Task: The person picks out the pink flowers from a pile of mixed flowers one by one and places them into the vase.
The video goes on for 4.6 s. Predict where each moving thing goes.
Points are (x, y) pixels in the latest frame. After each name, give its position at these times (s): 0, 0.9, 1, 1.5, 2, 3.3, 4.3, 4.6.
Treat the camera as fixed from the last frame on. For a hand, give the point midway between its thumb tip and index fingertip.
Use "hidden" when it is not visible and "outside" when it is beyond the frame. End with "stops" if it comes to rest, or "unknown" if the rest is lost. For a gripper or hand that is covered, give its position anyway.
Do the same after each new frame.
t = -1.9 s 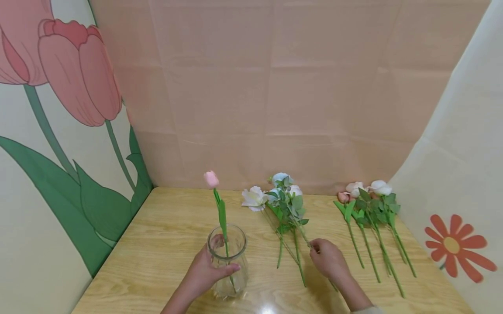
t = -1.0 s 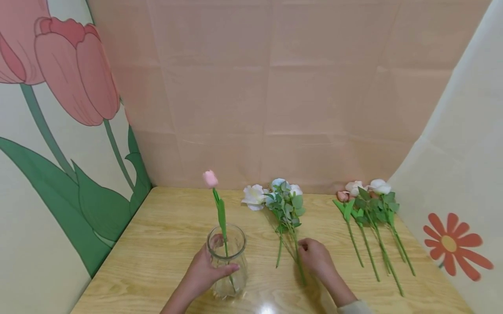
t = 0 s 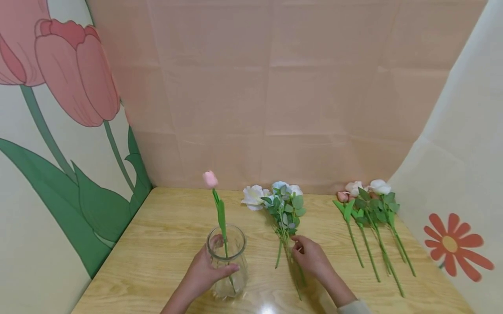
right hand: (305, 243) (323, 241) (325, 241) (337, 239) (345, 239) (370, 241) (386, 241) (387, 241)

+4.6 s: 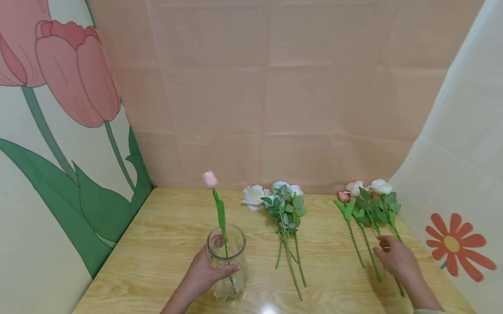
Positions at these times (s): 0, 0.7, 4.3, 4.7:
right hand: (388, 241) (394, 242) (399, 244) (390, 240)

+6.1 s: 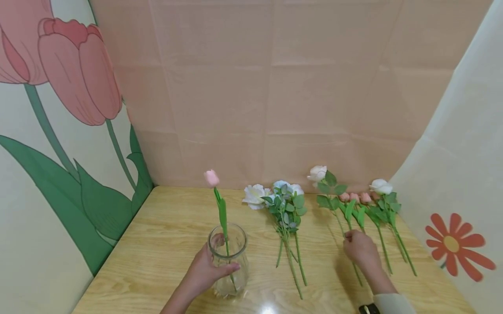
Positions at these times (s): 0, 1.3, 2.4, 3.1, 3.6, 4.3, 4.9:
pale blush rose with leafy stem: (336, 215) (313, 217) (305, 224) (309, 227) stops
right hand: (360, 236) (335, 239) (325, 246) (328, 249) (333, 243) (351, 240) (362, 239)

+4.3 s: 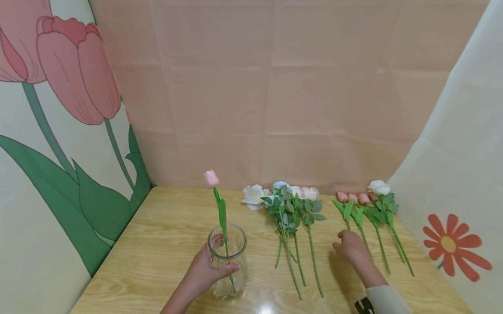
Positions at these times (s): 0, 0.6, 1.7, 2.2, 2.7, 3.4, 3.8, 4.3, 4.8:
pink tulip with green leaves: (347, 222) (347, 222) (347, 222) (347, 222) (348, 220) (349, 217) (345, 216) (341, 216) (332, 213)
right hand: (350, 240) (360, 240) (365, 243) (368, 245) (367, 242) (364, 242) (360, 239) (355, 239) (347, 237)

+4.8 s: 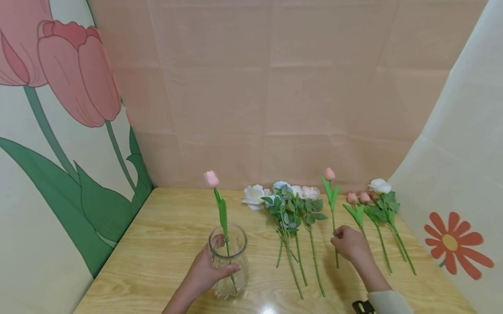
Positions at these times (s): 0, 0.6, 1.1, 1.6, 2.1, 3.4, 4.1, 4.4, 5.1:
pink tulip with green leaves: (332, 212) (324, 210) (322, 210) (317, 209) (309, 207) (299, 205) (285, 204) (281, 203) (271, 197)
right hand: (348, 236) (340, 235) (338, 235) (332, 234) (324, 234) (314, 234) (300, 235) (295, 236) (281, 229)

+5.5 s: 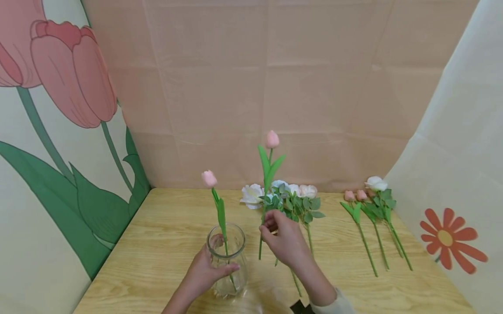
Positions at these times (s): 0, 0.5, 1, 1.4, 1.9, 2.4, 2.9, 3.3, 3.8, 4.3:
pink tulip with green leaves: (265, 194) (264, 187) (263, 181) (258, 180) (253, 181) (245, 190) (239, 197) (229, 236) stops
right hand: (275, 225) (271, 220) (266, 214) (261, 212) (258, 213) (253, 223) (249, 229) (249, 228) (248, 229) (258, 228)

